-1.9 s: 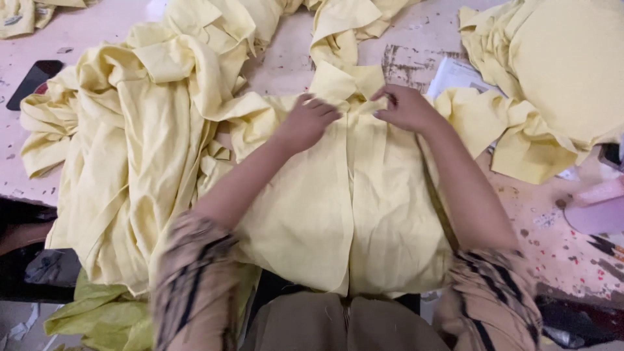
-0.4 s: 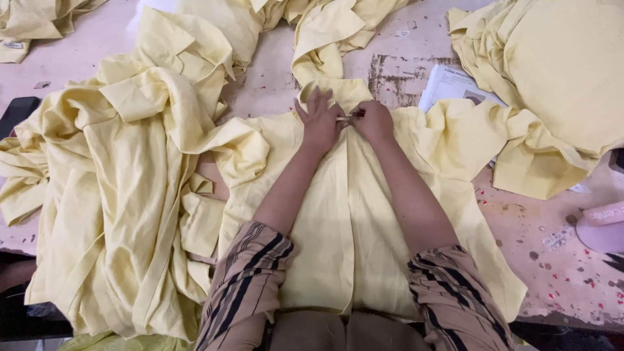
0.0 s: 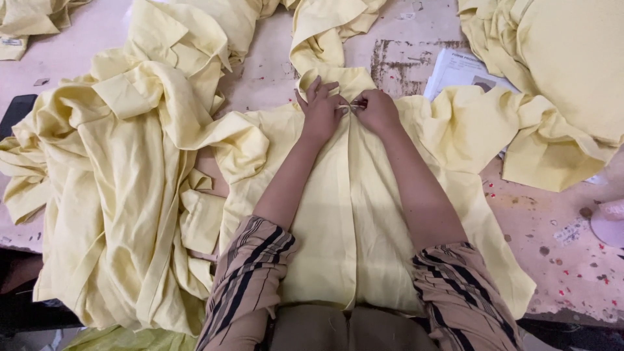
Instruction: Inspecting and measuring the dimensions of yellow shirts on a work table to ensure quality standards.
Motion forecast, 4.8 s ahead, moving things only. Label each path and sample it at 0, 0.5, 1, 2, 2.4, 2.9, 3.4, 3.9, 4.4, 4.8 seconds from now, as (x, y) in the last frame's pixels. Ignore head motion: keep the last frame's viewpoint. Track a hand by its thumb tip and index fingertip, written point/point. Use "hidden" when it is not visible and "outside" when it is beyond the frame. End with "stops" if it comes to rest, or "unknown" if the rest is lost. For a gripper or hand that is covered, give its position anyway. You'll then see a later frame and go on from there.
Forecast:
short red marking pencil: (348, 106) (349, 105) (377, 112) (347, 266) (402, 228) (464, 185) (479, 179) (495, 172) (511, 165) (494, 190)
left hand: (346, 110)/(344, 107) (345, 113)/(345, 105) (348, 103)/(349, 107) (340, 131)/(342, 119) (346, 135)/(344, 120) (357, 165)/(348, 134) (358, 166)/(354, 133) (360, 161)/(355, 127) stops
right hand: (357, 110)/(355, 104) (357, 109)/(357, 101) (364, 122)/(366, 124) (336, 262)/(346, 274) (333, 269)/(349, 279) (450, 194)/(461, 188) (433, 141)/(449, 120) (501, 157)/(524, 139) (474, 173)/(491, 165) (483, 190)/(500, 189)

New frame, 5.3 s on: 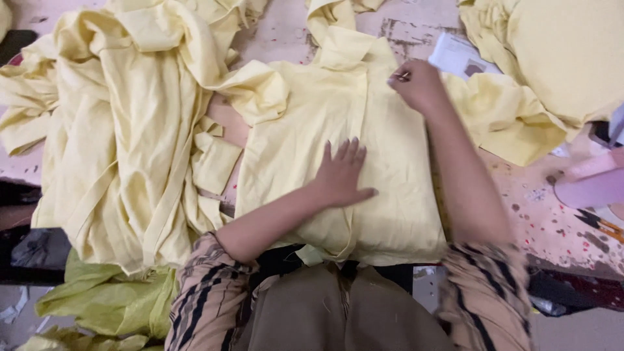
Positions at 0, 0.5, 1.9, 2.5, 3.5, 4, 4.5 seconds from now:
short red marking pencil: (402, 76) (373, 71) (340, 91) (337, 97) stops
left hand: (377, 187)/(364, 144) (360, 189)/(361, 156) (360, 185)/(358, 161) (258, 122)/(243, 118) (247, 115)/(237, 117) (250, 120)/(243, 112) (250, 110)/(247, 103)
right hand: (391, 80)/(394, 77) (364, 78)/(369, 72) (340, 92)/(341, 94) (334, 99)/(338, 96) stops

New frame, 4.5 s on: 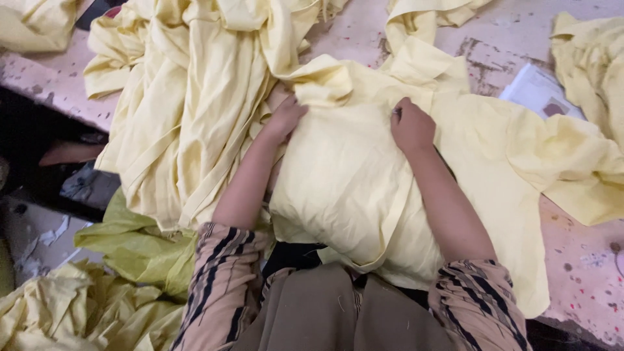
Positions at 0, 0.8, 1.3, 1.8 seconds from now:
short red marking pencil: (399, 113) (459, 131) (455, 154) (455, 153)
left hand: (309, 106)/(306, 98) (310, 122)/(295, 97) (421, 181)/(423, 151) (423, 187)/(425, 155)
right hand: (396, 113)/(400, 112) (451, 131)/(451, 128) (451, 151)/(450, 139) (454, 152)/(453, 139)

